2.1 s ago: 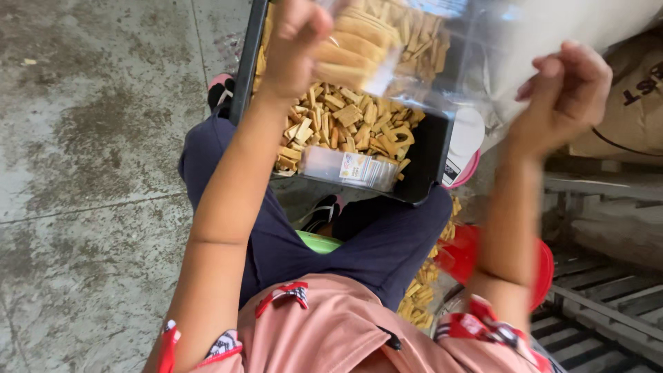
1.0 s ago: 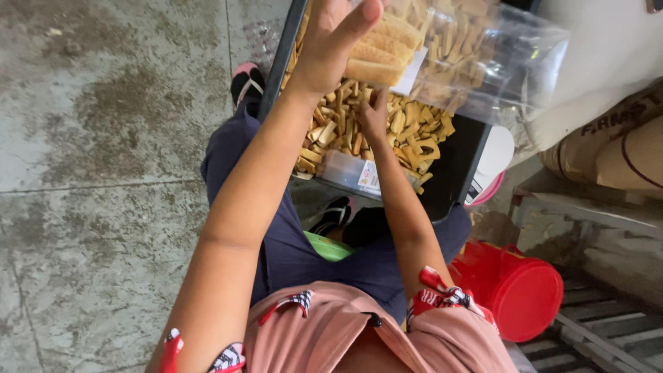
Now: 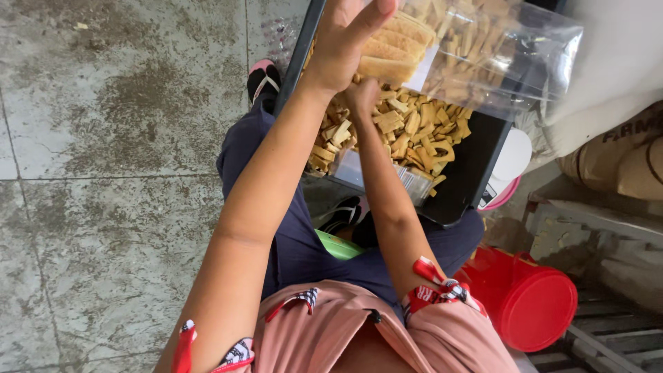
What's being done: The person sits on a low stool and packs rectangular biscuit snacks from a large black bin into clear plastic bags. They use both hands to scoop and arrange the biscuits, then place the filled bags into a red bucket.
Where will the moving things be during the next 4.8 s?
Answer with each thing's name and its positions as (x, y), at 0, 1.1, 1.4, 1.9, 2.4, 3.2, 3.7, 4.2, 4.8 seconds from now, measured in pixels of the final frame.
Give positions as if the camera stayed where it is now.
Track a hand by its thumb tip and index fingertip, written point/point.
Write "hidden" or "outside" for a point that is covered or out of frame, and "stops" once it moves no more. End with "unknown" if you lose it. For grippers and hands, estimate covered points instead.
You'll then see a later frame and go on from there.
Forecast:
clear plastic bag of biscuits: (461, 54) (456, 57) (459, 58) (458, 52) (460, 57) (461, 94) (474, 174) (480, 196) (471, 180)
handful of rectangular biscuits: hidden hidden (352, 90) (359, 90) (366, 89) (437, 155) (495, 202) (482, 214) (480, 201)
left hand: (381, 15)/outside (382, 19)/outside (378, 23)/outside (373, 11)/outside (378, 15)/outside (378, 32)/outside (428, 126)/(462, 83) (427, 166)/(469, 116) (416, 150)/(458, 100)
right hand: (344, 78)/(358, 89) (327, 98)/(337, 94) (339, 111)/(341, 100) (332, 81)/(340, 78) (352, 87)/(358, 78) (446, 133)/(451, 121) (467, 206)/(483, 184) (457, 194)/(483, 189) (450, 204)/(482, 174)

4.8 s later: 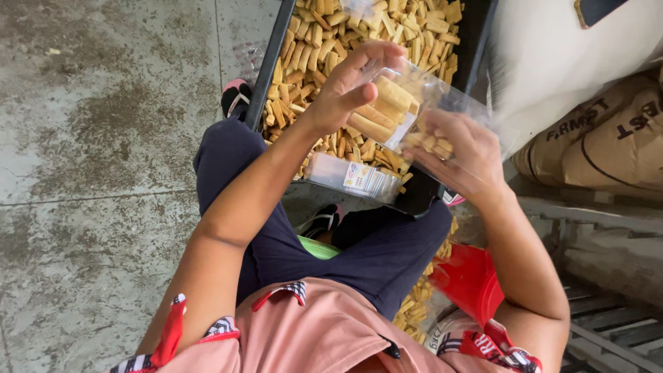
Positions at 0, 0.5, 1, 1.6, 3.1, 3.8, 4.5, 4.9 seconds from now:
clear plastic bag of biscuits: (420, 122) (416, 122) (423, 124) (422, 130) (417, 135) (409, 108) (407, 121) (409, 133)
handful of rectangular biscuits: (431, 142) (419, 142) (430, 138) (400, 129) (404, 139) (407, 126) (400, 142) (387, 139)
left hand: (369, 96)/(399, 57) (366, 90)/(394, 53) (364, 90)/(395, 55) (366, 98)/(399, 61) (361, 98)/(397, 60) (349, 76)/(378, 35) (358, 84)/(391, 45) (361, 88)/(399, 53)
right hand: (407, 151)/(428, 117) (420, 156)/(433, 136) (417, 139)/(433, 129) (401, 147)/(399, 129) (401, 159)/(397, 133) (404, 144)/(424, 115) (420, 154)/(420, 142) (401, 168)/(394, 142)

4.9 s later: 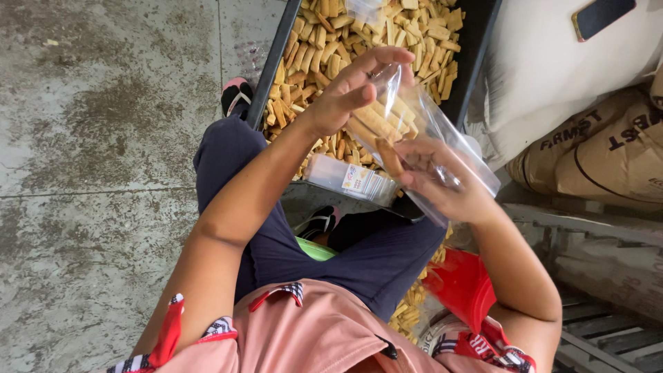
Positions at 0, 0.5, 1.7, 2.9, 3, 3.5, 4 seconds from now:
clear plastic bag of biscuits: (416, 140) (411, 144) (432, 136) (429, 136) (431, 137) (418, 128) (425, 142)
handful of rectangular biscuits: (394, 145) (384, 140) (414, 140) (412, 136) (411, 137) (398, 127) (394, 125)
left hand: (372, 94)/(409, 60) (371, 100)/(407, 67) (376, 113)/(405, 65) (380, 119)/(407, 76) (378, 119)/(405, 76) (372, 105)/(402, 60) (383, 106)/(413, 69)
right hand: (407, 174)/(401, 148) (401, 175)/(390, 151) (443, 126)/(452, 113) (443, 129)/(442, 118) (441, 126)/(439, 113) (423, 135)/(429, 116) (427, 134)/(431, 121)

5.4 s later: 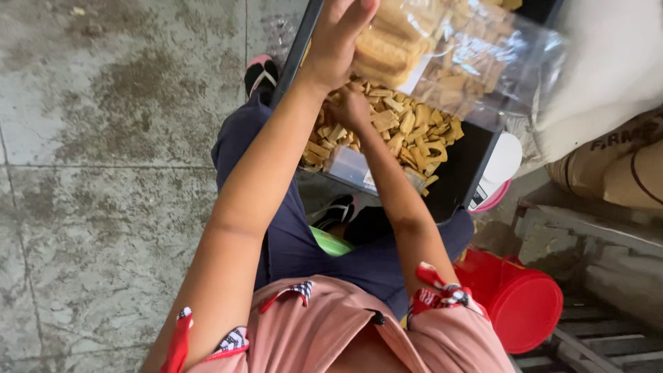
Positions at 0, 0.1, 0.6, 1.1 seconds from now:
clear plastic bag of biscuits: (448, 68) (447, 61) (449, 66) (444, 138)
handful of rectangular biscuits: (389, 53) (387, 46) (390, 49) (404, 109)
handful of rectangular biscuits: hidden (343, 95) (386, 113) (452, 147)
right hand: (335, 99)/(338, 88) (339, 100)/(340, 89) (403, 118)/(405, 105) (459, 162)/(480, 145)

